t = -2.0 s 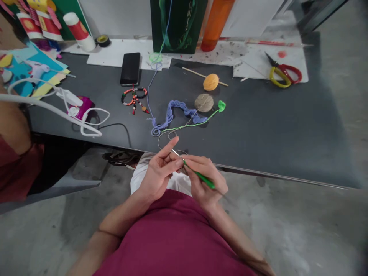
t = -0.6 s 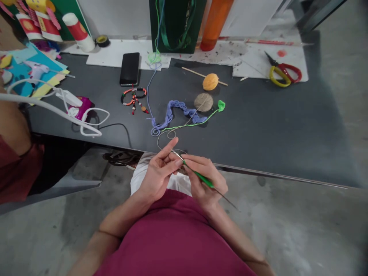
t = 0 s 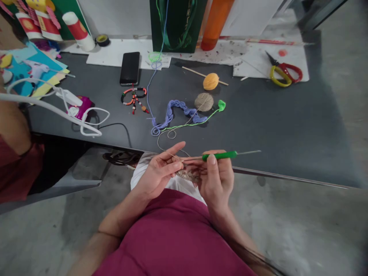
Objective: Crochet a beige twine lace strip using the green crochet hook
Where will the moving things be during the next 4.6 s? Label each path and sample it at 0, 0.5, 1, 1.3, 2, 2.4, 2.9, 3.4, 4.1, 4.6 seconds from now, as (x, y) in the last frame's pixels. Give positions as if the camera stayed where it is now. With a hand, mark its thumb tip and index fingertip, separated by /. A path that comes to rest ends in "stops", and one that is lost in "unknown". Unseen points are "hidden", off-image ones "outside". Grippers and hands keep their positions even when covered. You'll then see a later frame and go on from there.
green crochet hook: (219, 156) (210, 157) (215, 157) (217, 154) (224, 155) (208, 179) (219, 171) (208, 151) (205, 166) (221, 159)
beige twine lace strip: (186, 174) (189, 168) (193, 166) (193, 168) (194, 169) (185, 169) (191, 169) (189, 173) (186, 168) (189, 172)
left hand: (185, 164)/(184, 145) (187, 164)/(180, 136) (188, 166)/(180, 136) (186, 164)/(179, 136) (184, 165)/(179, 137) (184, 164)/(176, 136) (182, 165)/(179, 137) (186, 168)/(183, 139) (186, 164)/(182, 140) (183, 166)/(184, 143)
right hand: (208, 155)/(203, 156) (195, 157)/(193, 156) (203, 154)/(202, 155) (207, 152)/(204, 154) (212, 156)/(207, 158) (191, 171)/(183, 167) (199, 169)/(199, 164) (201, 152)/(195, 155) (191, 163)/(189, 162) (206, 159)/(203, 159)

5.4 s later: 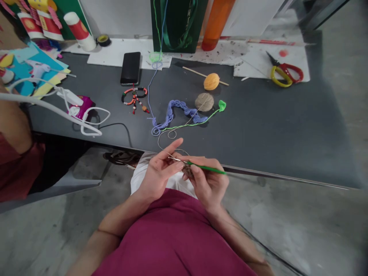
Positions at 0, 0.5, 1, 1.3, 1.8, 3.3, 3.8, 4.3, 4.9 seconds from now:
green crochet hook: (206, 168) (212, 165) (216, 157) (206, 156) (205, 154) (208, 162) (208, 159) (213, 154) (215, 151)
beige twine lace strip: (187, 170) (186, 172) (186, 180) (185, 180) (189, 167) (188, 165) (192, 165) stops
left hand: (186, 163)/(183, 141) (184, 164)/(183, 142) (181, 171)/(187, 151) (189, 174)/(192, 151) (186, 167)/(182, 142) (185, 162)/(178, 136) (186, 164)/(180, 137) (183, 165)/(181, 139) (182, 166)/(181, 141)
right hand: (190, 166)/(187, 162) (197, 162)/(193, 161) (206, 158)/(202, 159) (198, 157)/(192, 161) (196, 153)/(193, 153) (194, 158)/(194, 159) (199, 157)/(197, 157) (205, 153)/(202, 155) (208, 150)/(203, 155)

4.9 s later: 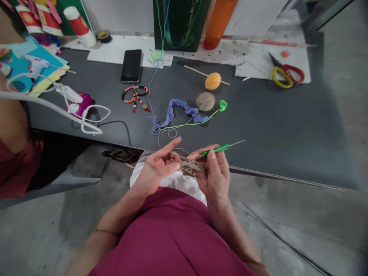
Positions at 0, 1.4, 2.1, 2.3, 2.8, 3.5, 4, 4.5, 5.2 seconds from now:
green crochet hook: (216, 150) (218, 157) (218, 179) (207, 179) (218, 170) (206, 161) (208, 165) (220, 159) (200, 173)
beige twine lace strip: (193, 166) (194, 168) (186, 168) (184, 168) (190, 169) (187, 167) (185, 164) (187, 170) (182, 166)
left hand: (182, 165)/(182, 140) (180, 164)/(177, 136) (180, 161)/(173, 137) (183, 163)/(175, 136) (181, 163)/(182, 141) (183, 164)/(181, 140) (184, 162)/(183, 141) (182, 164)/(183, 145) (184, 161)/(180, 138)
right hand: (209, 150)/(203, 154) (206, 156)/(202, 159) (193, 171)/(188, 166) (188, 169)/(183, 165) (199, 167)/(196, 164) (192, 160)/(189, 160) (195, 162)/(192, 161) (209, 158)/(204, 157) (186, 165)/(184, 163)

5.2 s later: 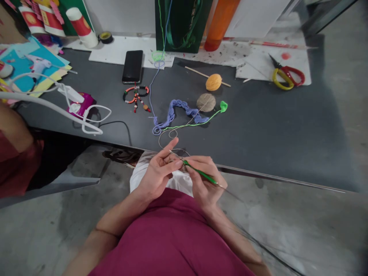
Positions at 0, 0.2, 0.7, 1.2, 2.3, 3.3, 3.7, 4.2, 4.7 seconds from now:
green crochet hook: (201, 173) (206, 167) (216, 169) (222, 163) (202, 164) (142, 126) (150, 127) (181, 143) (205, 158)
beige twine lace strip: (183, 166) (187, 168) (187, 171) (187, 176) (180, 166) (187, 147) (197, 143) (183, 162) (182, 165)
left hand: (185, 161)/(180, 139) (186, 163)/(182, 138) (185, 164)/(182, 140) (183, 167)/(186, 147) (178, 163)/(180, 140) (136, 133)/(131, 120) (143, 134)/(137, 124) (165, 144)/(161, 133) (182, 157)/(183, 139)
right hand: (187, 165)/(185, 163) (192, 164)/(191, 162) (201, 166)/(198, 165) (209, 162)/(205, 162) (182, 163)/(180, 166) (231, 151)/(234, 152) (255, 146)/(257, 146) (212, 156)/(208, 150) (189, 157)/(183, 157)

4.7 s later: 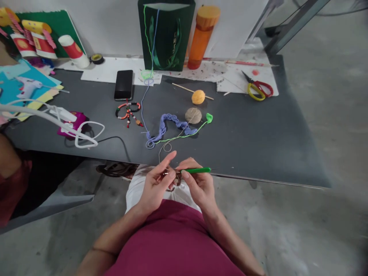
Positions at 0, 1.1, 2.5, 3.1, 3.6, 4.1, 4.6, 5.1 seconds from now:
green crochet hook: (195, 171) (200, 180) (198, 181) (208, 177) (199, 177) (204, 184) (210, 171) (198, 199)
beige twine lace strip: (176, 179) (179, 184) (179, 181) (184, 183) (183, 188) (183, 186) (183, 189) (178, 186)
left hand: (175, 171)/(175, 152) (180, 187)/(170, 151) (178, 178)/(161, 145) (178, 179)/(173, 151) (181, 185)/(178, 157) (179, 180)/(174, 154) (178, 181)/(178, 160) (179, 179)/(174, 155)
right hand: (181, 171)/(176, 170) (184, 179)/(184, 177) (181, 177)/(179, 175) (191, 174)/(189, 174) (187, 175)/(185, 175) (186, 179)/(183, 178) (198, 172)/(193, 172) (179, 184)/(177, 184)

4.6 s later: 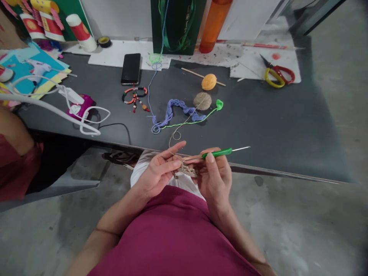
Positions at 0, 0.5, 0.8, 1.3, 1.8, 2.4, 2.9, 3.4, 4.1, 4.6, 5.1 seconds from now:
green crochet hook: (217, 153) (203, 179) (217, 164) (209, 155) (209, 168) (209, 156) (203, 174) (221, 163) (203, 178) (215, 154) (220, 152)
left hand: (183, 162)/(184, 144) (184, 160)/(180, 139) (183, 161)/(179, 140) (188, 169)/(189, 147) (184, 162)/(179, 140) (188, 168)/(187, 147) (185, 162)/(181, 141) (183, 164)/(182, 144) (189, 165)/(180, 137) (186, 168)/(182, 140) (185, 167)/(184, 142)
right hand: (204, 153)/(199, 155) (184, 166)/(182, 164) (198, 161)/(194, 159) (199, 156)/(193, 159) (191, 163)/(187, 160) (200, 156)/(195, 159) (187, 166)/(185, 163) (204, 161)/(201, 161) (188, 164)/(186, 162) (202, 153)/(200, 154) (209, 155)/(204, 160)

